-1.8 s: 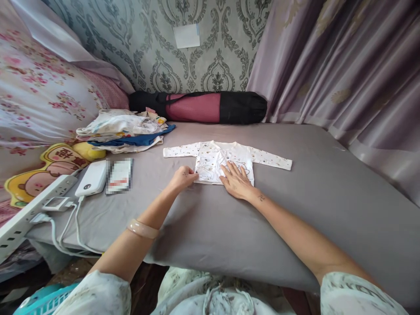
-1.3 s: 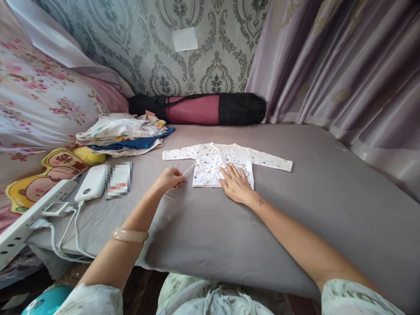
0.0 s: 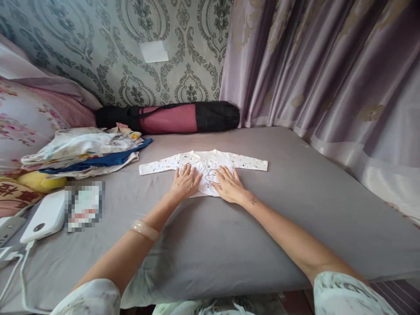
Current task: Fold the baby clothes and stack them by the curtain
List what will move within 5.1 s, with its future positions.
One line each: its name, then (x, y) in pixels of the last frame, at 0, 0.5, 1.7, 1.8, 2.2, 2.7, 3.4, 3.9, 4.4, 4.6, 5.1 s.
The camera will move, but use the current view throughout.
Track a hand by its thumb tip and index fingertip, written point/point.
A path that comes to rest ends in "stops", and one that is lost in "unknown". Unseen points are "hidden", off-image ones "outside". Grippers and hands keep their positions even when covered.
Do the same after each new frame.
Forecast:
left hand: (202, 177)/(199, 170) (204, 182)/(208, 173) (227, 170)/(230, 164) (228, 167)/(230, 161) (234, 166)/(229, 155) (235, 169)/(232, 155) (203, 154)/(203, 153) (203, 158)/(205, 153) (198, 160)/(200, 155) (199, 162)/(200, 156) (203, 162)/(205, 156)
right hand: (213, 183)/(216, 171) (226, 172)/(221, 168) (257, 152)/(256, 153) (256, 148)/(256, 148) (261, 148)/(261, 147) (246, 140)/(244, 139) (221, 145)/(217, 146) (241, 140)/(236, 141) (212, 161)/(213, 153) (211, 162)/(211, 155) (217, 159)/(223, 153)

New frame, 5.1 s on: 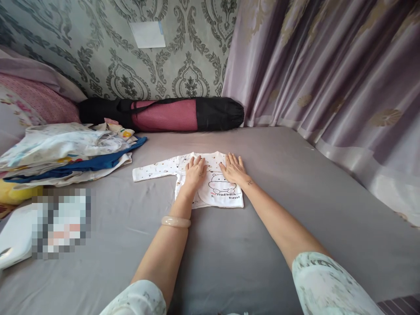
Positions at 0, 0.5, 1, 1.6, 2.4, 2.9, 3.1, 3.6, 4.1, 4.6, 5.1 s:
left hand: (205, 166)/(207, 160) (198, 162)/(196, 153) (179, 162)/(177, 158) (160, 161)/(157, 160) (141, 171)/(135, 172) (137, 156)/(137, 158) (138, 152)/(139, 152) (161, 142)/(161, 145) (188, 142)/(197, 151) (183, 165)/(186, 157) (185, 167)/(188, 158)

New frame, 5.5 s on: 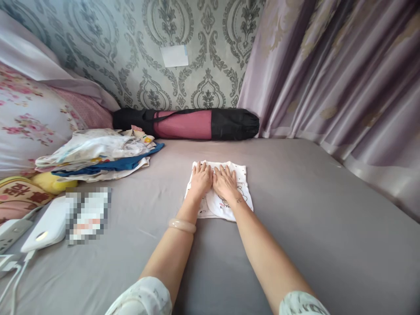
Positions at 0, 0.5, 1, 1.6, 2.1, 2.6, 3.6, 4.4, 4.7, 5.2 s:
white patterned long-sleeved baby shirt: (218, 190) (218, 190) (218, 190) (218, 190) (218, 190) (218, 190) (218, 186) (217, 189) (218, 188) (219, 199)
left hand: (212, 171)/(211, 166) (213, 172)/(208, 166) (210, 172)/(204, 164) (216, 180)/(218, 169) (215, 186)/(215, 173) (214, 214)/(218, 195) (212, 207)/(211, 206) (193, 208)/(204, 203) (189, 206)/(203, 202) (188, 218)/(199, 210)
right hand: (215, 174)/(215, 167) (215, 174)/(215, 167) (221, 172)/(225, 165) (220, 180)/(220, 169) (220, 187)/(215, 175) (222, 207)/(217, 192) (224, 212)/(220, 207) (241, 211)/(222, 204) (246, 210)/(224, 202) (251, 227)/(226, 220)

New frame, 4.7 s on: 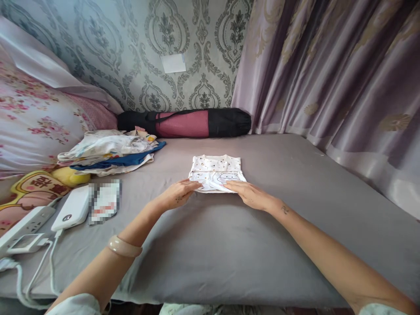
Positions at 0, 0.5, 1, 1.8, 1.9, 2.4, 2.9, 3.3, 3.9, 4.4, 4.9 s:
left hand: (192, 190)/(204, 186) (192, 197)/(201, 192) (197, 168)/(199, 166) (194, 166)/(192, 163) (193, 168)/(191, 164) (194, 170)/(196, 169) (213, 172)/(213, 165) (214, 175)/(213, 167) (203, 174)/(199, 166) (205, 173)/(200, 165) (206, 172)/(203, 164)
right hand: (241, 191)/(222, 186) (244, 202)/(224, 197) (233, 172)/(223, 172) (243, 160)/(240, 167) (242, 163)/(240, 169) (242, 169)/(243, 168) (219, 174)/(215, 165) (217, 176)/(214, 168) (230, 173)/(232, 165) (230, 172)/(231, 164) (228, 171)/(228, 164)

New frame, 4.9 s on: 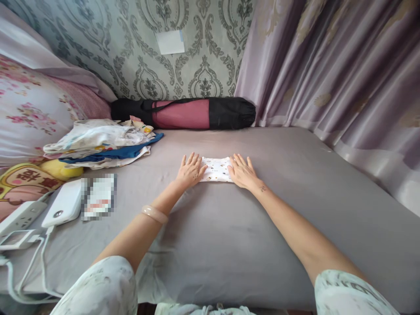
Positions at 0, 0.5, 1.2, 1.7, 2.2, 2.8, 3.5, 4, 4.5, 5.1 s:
left hand: (206, 167)/(203, 159) (210, 170)/(208, 162) (214, 173)/(215, 164) (212, 171)/(213, 163) (201, 170)/(202, 162) (185, 168)/(186, 158) (180, 159)/(185, 156) (197, 163)/(197, 155) (210, 171)/(213, 163) (211, 169)/(210, 162)
right hand: (229, 167)/(230, 159) (225, 169)/(225, 161) (218, 171)/(217, 162) (218, 170)/(216, 164) (206, 170)/(206, 162) (197, 169)/(200, 160) (190, 172)/(190, 161) (205, 164)/(204, 156) (214, 170)/(211, 162) (221, 168)/(222, 161)

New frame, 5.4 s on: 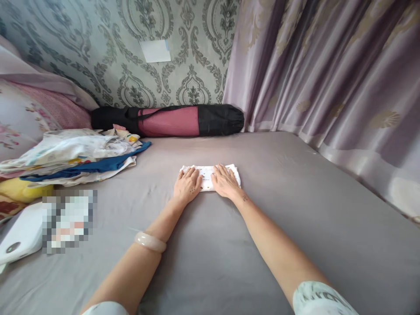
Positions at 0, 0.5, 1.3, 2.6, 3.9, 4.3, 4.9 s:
white patterned long-sleeved baby shirt: (209, 179) (209, 179) (209, 179) (208, 158) (208, 185) stops
left hand: (200, 176)/(201, 171) (197, 177)/(193, 169) (201, 174)/(201, 169) (178, 153)/(183, 150) (204, 184)/(205, 174) stops
right hand: (213, 175)/(214, 167) (221, 173)/(227, 166) (220, 172)/(220, 164) (240, 153)/(232, 151) (207, 185)/(204, 174) (208, 185)/(206, 172) (210, 184)/(208, 173)

